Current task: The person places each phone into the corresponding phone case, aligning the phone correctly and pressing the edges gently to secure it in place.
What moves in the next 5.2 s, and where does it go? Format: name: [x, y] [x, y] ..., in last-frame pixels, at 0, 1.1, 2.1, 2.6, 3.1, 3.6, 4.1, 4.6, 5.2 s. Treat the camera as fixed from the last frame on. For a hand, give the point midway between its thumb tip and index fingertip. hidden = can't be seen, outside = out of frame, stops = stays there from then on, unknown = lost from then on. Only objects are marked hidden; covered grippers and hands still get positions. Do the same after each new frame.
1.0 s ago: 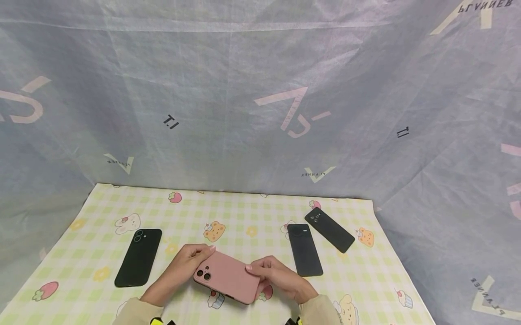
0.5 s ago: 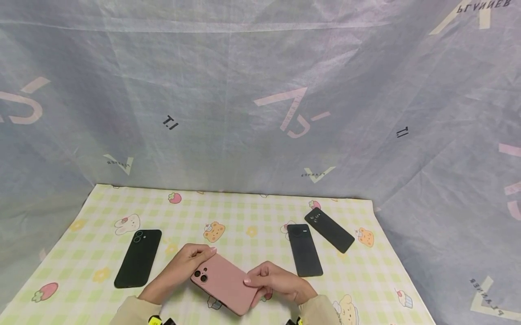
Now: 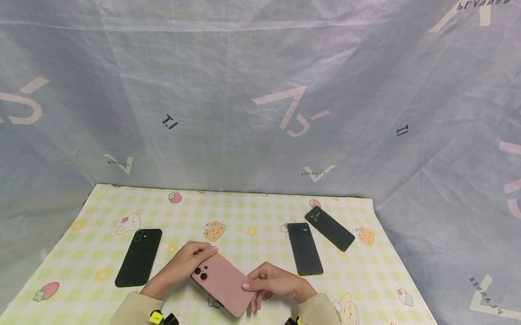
phone in pink case: [223, 283] [224, 273] [228, 261] stops
left hand: [212, 257] [216, 240] [209, 239] [212, 237] stops
right hand: [242, 293] [241, 285] [240, 277] stops

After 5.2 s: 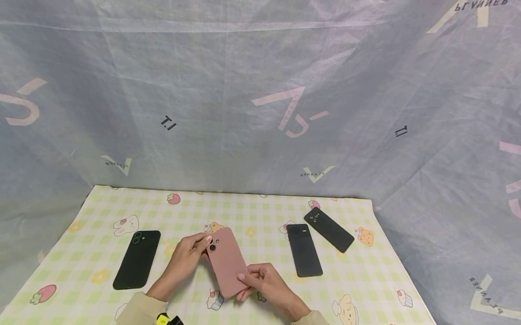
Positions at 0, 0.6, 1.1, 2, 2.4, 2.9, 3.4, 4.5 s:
phone in pink case: [227, 262] [228, 263] [228, 263] [228, 263] [228, 263] [229, 263] [230, 262] [239, 239]
left hand: [213, 237] [214, 240] [214, 240] [214, 240] [214, 240] [214, 240] [215, 238] [237, 260]

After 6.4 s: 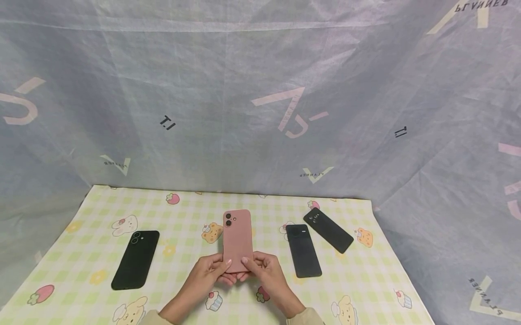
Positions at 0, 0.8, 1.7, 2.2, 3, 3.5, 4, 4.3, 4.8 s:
left hand: [234, 260] [235, 260] [234, 262] [235, 263] [230, 253] [227, 246] stops

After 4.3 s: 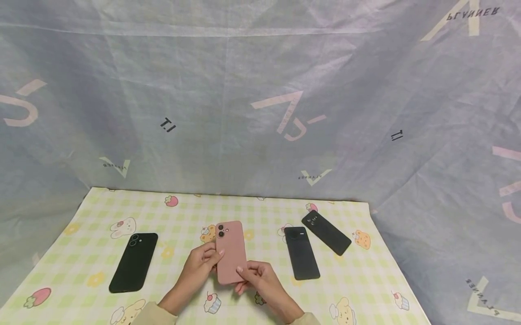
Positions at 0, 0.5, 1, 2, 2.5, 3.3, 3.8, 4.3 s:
left hand: [226, 251] [224, 247] [224, 249] [223, 252] [223, 252] [224, 254] [225, 256] [218, 258]
right hand: [234, 271] [239, 270] [263, 257] [308, 231] [331, 225] [332, 230] stops

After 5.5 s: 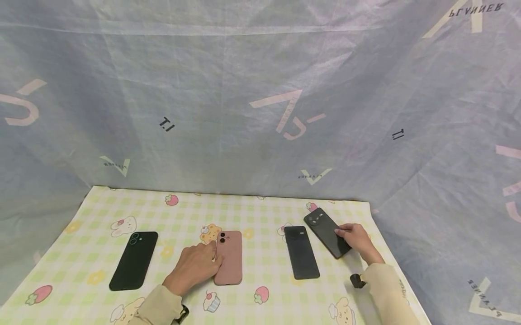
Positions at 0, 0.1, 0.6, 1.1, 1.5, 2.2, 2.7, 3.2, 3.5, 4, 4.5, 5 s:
black phone case: [328, 233] [329, 234] [333, 235] [337, 240] [340, 244] [343, 249] [340, 245] [339, 246] stops
left hand: [219, 259] [218, 259] [217, 259] [235, 258] [262, 270] [288, 246] [295, 235] [297, 238] [297, 240] [295, 240] [296, 236] [296, 236]
right hand: [339, 230] [339, 230] [343, 233] [348, 240] [349, 246] [351, 250] [350, 247] stops

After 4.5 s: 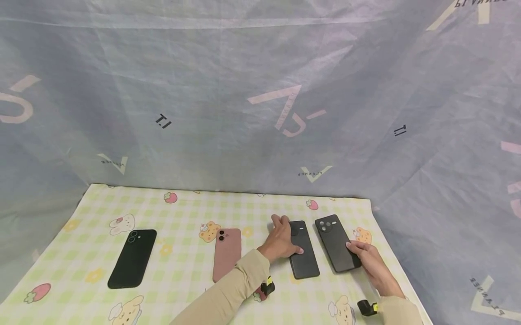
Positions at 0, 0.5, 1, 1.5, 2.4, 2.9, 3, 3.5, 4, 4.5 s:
black phone case: [338, 243] [336, 244] [335, 245] [335, 245] [335, 248] [333, 250] [333, 251] [331, 254] [332, 252] [322, 255]
black phone with round camera module: [302, 249] [301, 250] [300, 255] [301, 260] [299, 268] [298, 270] [298, 271] [303, 274] [301, 267] [298, 262]
left hand: [296, 234] [296, 234] [294, 237] [294, 242] [294, 257] [292, 259] [293, 261] [296, 261] [292, 256] [292, 254]
right hand: [348, 243] [347, 244] [345, 243] [345, 243] [345, 247] [343, 250] [342, 250] [341, 253] [343, 253] [333, 255]

